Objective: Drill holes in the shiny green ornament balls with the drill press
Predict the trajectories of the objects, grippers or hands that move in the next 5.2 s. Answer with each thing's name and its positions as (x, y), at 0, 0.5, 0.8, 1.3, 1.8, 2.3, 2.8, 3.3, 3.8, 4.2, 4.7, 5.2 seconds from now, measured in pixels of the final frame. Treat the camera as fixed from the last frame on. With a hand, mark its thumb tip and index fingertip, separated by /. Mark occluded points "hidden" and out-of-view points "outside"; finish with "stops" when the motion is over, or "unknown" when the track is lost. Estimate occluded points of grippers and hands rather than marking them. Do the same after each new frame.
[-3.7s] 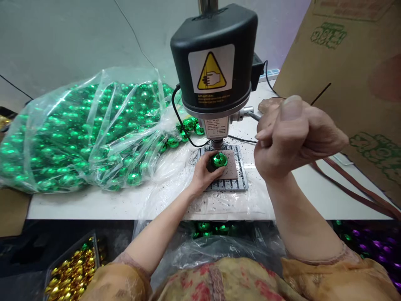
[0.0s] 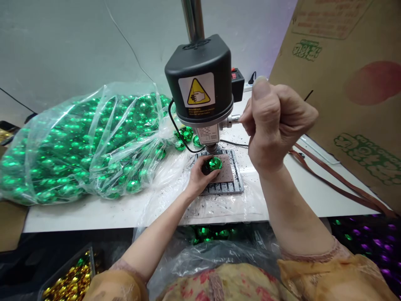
drill press feed lever: (237, 120) (236, 123) (237, 126) (238, 128) (235, 125) (238, 113) (239, 112) (235, 114) (235, 112) (238, 112) stops
shiny green ornament ball: (215, 164) (215, 164) (215, 165) (215, 165) (215, 164) (214, 164) (210, 228) hidden hidden hidden hidden hidden
shiny green ornament ball: (180, 145) (180, 145) (180, 145) (180, 145) (180, 145) (180, 145) (180, 145) (178, 147) (183, 163) (205, 168) (212, 164) (215, 165)
left hand: (218, 168)/(213, 157) (220, 170)/(213, 158) (220, 170)/(214, 158) (220, 171)/(214, 159) (220, 170)/(213, 158) (220, 168)/(211, 159) (218, 233)/(220, 216) (189, 149)/(185, 145) (189, 164)/(184, 154) (211, 174)/(209, 158) (216, 168)/(211, 156) (220, 170)/(214, 157)
right hand: (257, 79)/(244, 124) (257, 113)/(246, 142) (255, 122)/(250, 151) (252, 132)/(252, 159) (256, 102)/(247, 141) (244, 31)/(237, 80) (245, 25)/(239, 79) (245, 25)/(232, 77) (242, 11)/(235, 79) (241, 16)/(240, 80) (239, 19)/(240, 77) (246, 28)/(240, 78)

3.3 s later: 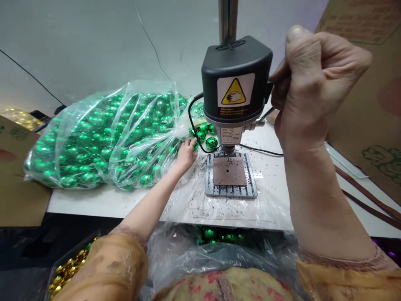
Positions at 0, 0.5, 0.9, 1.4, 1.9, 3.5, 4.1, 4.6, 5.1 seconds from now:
drill press feed lever: (268, 114) (269, 112) (272, 112) (275, 112) (276, 112) (265, 133) (265, 119) stops
shiny green ornament ball: (194, 145) (202, 160) (225, 167) (232, 164) (234, 165) (230, 165) (224, 195) hidden hidden
shiny green ornament ball: (212, 143) (212, 143) (212, 143) (212, 143) (212, 143) (212, 143) (212, 143) (212, 143) (211, 152)
left hand: (202, 148)/(199, 143) (203, 162)/(197, 152) (224, 174)/(223, 159) (229, 169)/(224, 157) (233, 172)/(228, 158) (234, 172)/(228, 158) (229, 208)/(226, 191) (197, 153)/(202, 146) unknown
right hand: (295, 23)/(272, 76) (299, 8)/(274, 79) (296, 13)/(279, 80) (298, 16)/(280, 77) (308, 25)/(280, 78) (277, 144)/(275, 163) (306, 52)/(277, 107) (306, 58)/(278, 109) (303, 61)/(278, 109)

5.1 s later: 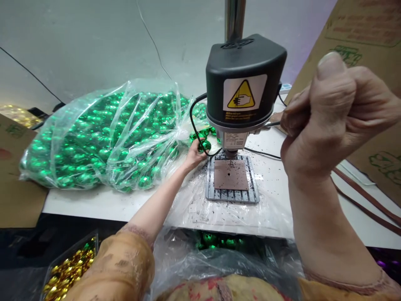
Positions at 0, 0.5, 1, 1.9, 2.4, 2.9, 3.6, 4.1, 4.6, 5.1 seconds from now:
drill press feed lever: (274, 124) (279, 126) (287, 125) (282, 132) (277, 134) (276, 135) (285, 130) (278, 125) (280, 122) (280, 126)
shiny green ornament ball: (214, 155) (213, 167) (228, 166) (232, 170) (233, 170) (233, 170) (222, 246) hidden hidden hidden
shiny green ornament ball: hidden hidden hidden hidden hidden hidden hidden hidden (198, 138) (210, 170)
right hand: (326, 62)/(292, 115) (334, 62)/(292, 116) (334, 60)/(294, 117) (318, 119)/(288, 154) (302, 139)/(286, 165) (290, 150)/(283, 172) (337, 61)/(288, 110) (332, 59)/(288, 115) (326, 64)/(290, 117) (330, 69)/(289, 121)

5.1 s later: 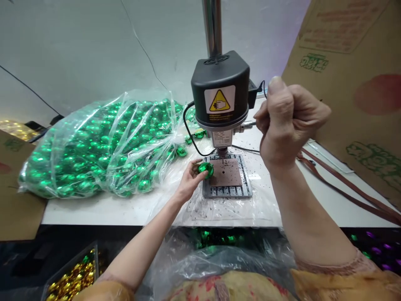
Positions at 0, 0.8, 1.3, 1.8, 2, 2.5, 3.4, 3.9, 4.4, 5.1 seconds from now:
drill press feed lever: (251, 124) (257, 124) (254, 125) (253, 128) (251, 129) (251, 132) (251, 125) (248, 123) (249, 119) (253, 123)
shiny green ornament ball: (206, 170) (220, 169) (225, 168) (225, 168) (225, 168) (225, 168) (216, 192) hidden hidden hidden
shiny green ornament ball: hidden hidden hidden hidden hidden hidden hidden hidden (191, 139) (211, 168)
left hand: (207, 170)/(203, 161) (226, 172)/(222, 160) (229, 174)/(223, 161) (229, 174)/(223, 161) (230, 174)/(222, 161) (230, 173)/(223, 162) (224, 202)/(220, 187) (192, 165)/(199, 161) (196, 143)/(197, 139) (216, 172)/(211, 160)
right hand: (276, 81)/(257, 120) (274, 83)/(260, 122) (276, 88)/(260, 127) (273, 121)/(259, 147) (271, 128)/(259, 153) (269, 139)/(268, 161) (271, 63)/(260, 105) (274, 65)/(256, 105) (273, 65)/(257, 109) (276, 67)/(258, 110)

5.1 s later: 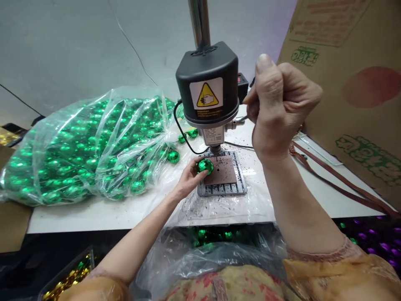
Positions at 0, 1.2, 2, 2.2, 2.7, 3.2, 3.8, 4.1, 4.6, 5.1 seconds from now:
drill press feed lever: (242, 119) (245, 119) (245, 119) (244, 120) (242, 120) (241, 125) (244, 131) (237, 123) stops
shiny green ornament ball: (205, 166) (207, 159) (216, 162) (217, 163) (219, 165) (220, 166) (220, 166) (216, 166) hidden hidden
left hand: (209, 171)/(205, 158) (207, 158)/(203, 154) (220, 168)/(213, 155) (222, 169)/(215, 157) (224, 173)/(216, 159) (224, 173)/(217, 159) (225, 174)/(217, 159) (221, 172)/(213, 161) (200, 215)/(203, 208) (187, 160)/(181, 152)
right hand: (264, 56)/(247, 105) (267, 58)/(249, 106) (262, 58)/(251, 107) (264, 61)/(250, 107) (265, 71)/(249, 114) (262, 116)/(252, 145) (252, 139)/(261, 158) (259, 70)/(252, 120) (267, 76)/(250, 119) (266, 78)/(250, 119)

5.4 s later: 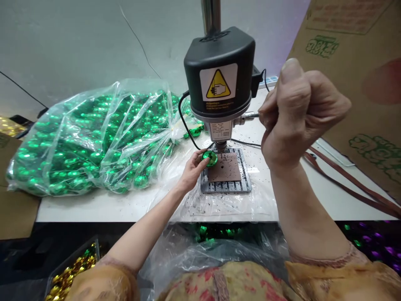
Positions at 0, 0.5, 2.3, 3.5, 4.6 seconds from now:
drill press feed lever: (253, 115) (256, 114) hidden (246, 109) (255, 111)
shiny green ornament ball: (210, 158) (220, 157) hidden hidden hidden
shiny green ornament ball: hidden hidden hidden (193, 134) (216, 160)
left hand: (208, 158)/(207, 150) (215, 156)/(214, 150) outside/(362, 295) (200, 135)/(199, 131) (219, 164)/(213, 151)
right hand: (289, 64)/(268, 116) (291, 64)/(265, 116) (260, 89)/(257, 112) (277, 91)/(259, 124) (284, 82)/(261, 123)

